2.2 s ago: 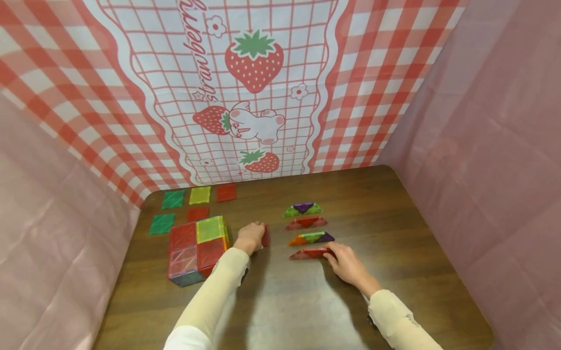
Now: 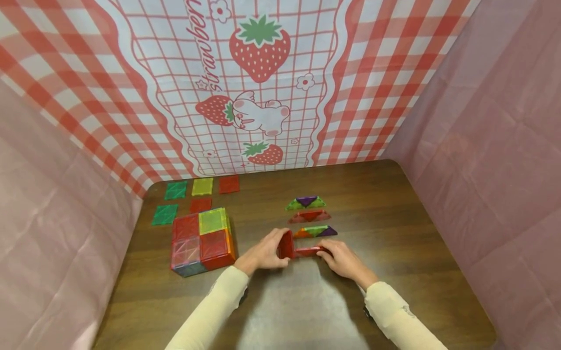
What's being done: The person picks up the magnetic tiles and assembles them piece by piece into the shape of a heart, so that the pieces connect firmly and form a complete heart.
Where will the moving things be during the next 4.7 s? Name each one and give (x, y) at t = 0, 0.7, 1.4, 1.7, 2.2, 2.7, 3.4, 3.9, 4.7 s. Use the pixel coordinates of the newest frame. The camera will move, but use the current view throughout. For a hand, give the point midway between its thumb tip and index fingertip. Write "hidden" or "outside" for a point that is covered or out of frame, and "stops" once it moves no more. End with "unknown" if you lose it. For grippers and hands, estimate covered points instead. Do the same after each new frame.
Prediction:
right hand: (321, 251) (313, 251) (311, 256) (312, 255) (311, 255) (312, 256) (330, 230) (326, 230) (325, 232)

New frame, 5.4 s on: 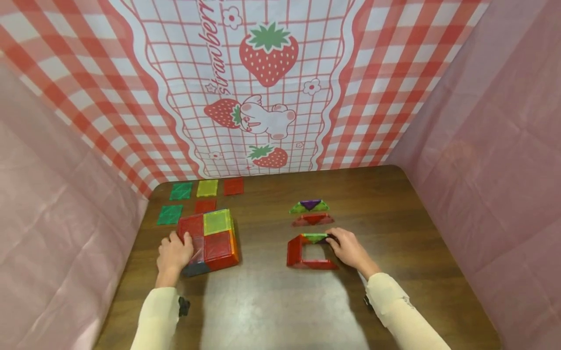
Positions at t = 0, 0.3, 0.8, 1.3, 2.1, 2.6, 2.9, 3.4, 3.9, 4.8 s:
orange, green and purple tile trapezoid: (315, 237) (315, 237) (317, 237) (318, 239) (319, 239) (320, 239) (319, 239) (319, 238) (334, 241) (333, 239)
multicolored box of magnetic tiles: (206, 240) (215, 238) (237, 234) stops
red square magnetic tile: (205, 206) (205, 206) (205, 206) (207, 209) (196, 239) (198, 244) (189, 242) (286, 223) (322, 247) (317, 246)
left hand: (189, 233) (199, 231) (221, 224) (207, 215) (203, 250) (206, 243) (195, 236) (291, 222) (327, 244) (302, 218)

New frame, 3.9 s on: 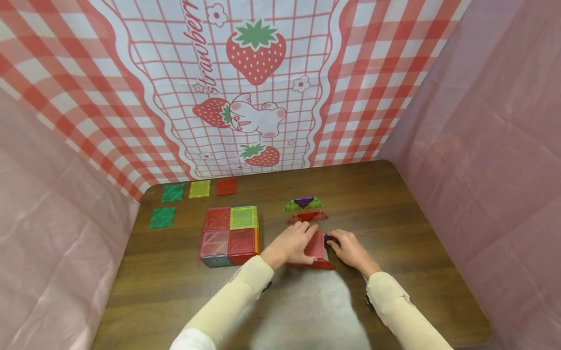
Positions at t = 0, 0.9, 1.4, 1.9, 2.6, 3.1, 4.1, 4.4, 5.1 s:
green square magnetic tile: (162, 218) (162, 218) (162, 218) (168, 229) (175, 243) (199, 187) (331, 247) stops
left hand: (321, 241) (295, 216) (164, 193) unknown
right hand: (331, 239) (329, 235) (330, 236) (332, 237) (332, 236) (333, 235) (344, 232) (343, 238) (327, 246)

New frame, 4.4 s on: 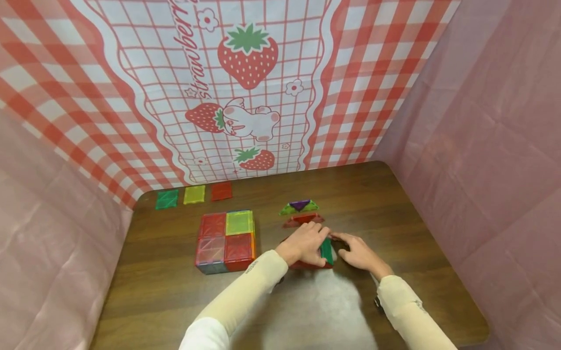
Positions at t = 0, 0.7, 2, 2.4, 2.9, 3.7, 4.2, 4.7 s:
red square magnetic tile: (286, 253) (286, 253) (281, 263) (277, 252) (253, 222) hidden hidden hidden
red trapezoid of magnetic triangles: (310, 266) (310, 266) (302, 279) (298, 270) (276, 236) (227, 184) (225, 194) (227, 203)
red square magnetic tile: (307, 247) (307, 247) (300, 259) (298, 249) (275, 216) (229, 174) hidden hidden
green square magnetic tile: (326, 250) (325, 247) (318, 259) (315, 252) (292, 221) hidden hidden hidden
left hand: (331, 246) (304, 222) (292, 260) (289, 249) (265, 214) (222, 177) (221, 191) (220, 196)
right hand: (339, 240) (324, 249) (316, 260) (315, 252) (293, 219) (250, 179) (245, 188) (245, 197)

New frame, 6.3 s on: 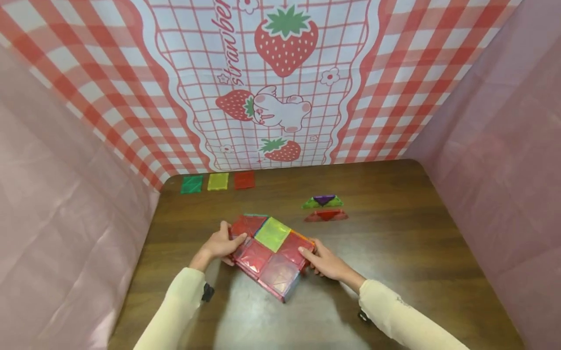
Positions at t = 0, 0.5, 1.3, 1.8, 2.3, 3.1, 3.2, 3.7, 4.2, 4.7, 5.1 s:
red trapezoid of magnetic triangles: (245, 230) (304, 264) (392, 260) (398, 251) (398, 250) (407, 249) stops
multicolored box of magnetic tiles: (275, 256) (347, 262) (407, 224) (406, 214) stops
green square magnetic tile: (256, 216) (300, 239) (367, 244) (376, 244) (377, 245) (377, 240) stops
red square magnetic tile: (245, 180) (245, 180) (245, 180) (245, 180) (245, 180) (244, 180) (244, 181) (248, 211) (259, 229) (270, 233) (276, 228)
red trapezoid of magnetic triangles: (326, 215) (326, 215) (326, 215) (326, 215) (326, 215) (321, 217) (321, 219) (320, 218) (319, 219) (316, 224) (307, 231)
left hand: (247, 233) (303, 265) (377, 259) (361, 247) (286, 216) (252, 193) (252, 196) (262, 225) (272, 232) (276, 228) (285, 225)
right hand: (308, 245) (370, 239) (403, 200) (388, 195) (376, 197) (336, 216) (336, 217) (333, 217) (332, 219) (328, 224) (318, 232)

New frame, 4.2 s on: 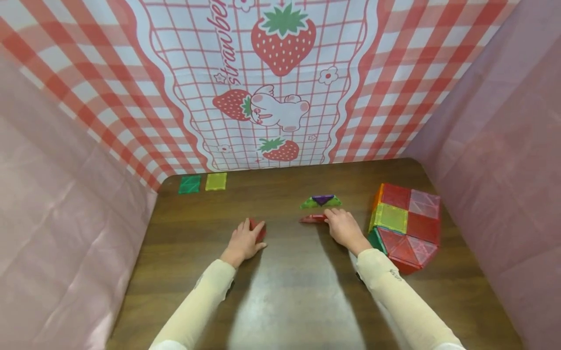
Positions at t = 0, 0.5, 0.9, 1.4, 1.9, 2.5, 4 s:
red square magnetic tile: (258, 229) (268, 234) (275, 229) (280, 231) stops
red trapezoid of magnetic triangles: (317, 219) (315, 224) (306, 231) (301, 240) stops
green and purple tile trapezoid: (322, 201) (322, 201) (322, 201) (322, 201) (322, 201) (317, 203) (299, 218)
left hand: (271, 232) (275, 229) (283, 225) (291, 229) stops
right hand: (330, 219) (327, 224) (316, 232) (307, 240) (307, 233) (329, 200) (309, 215)

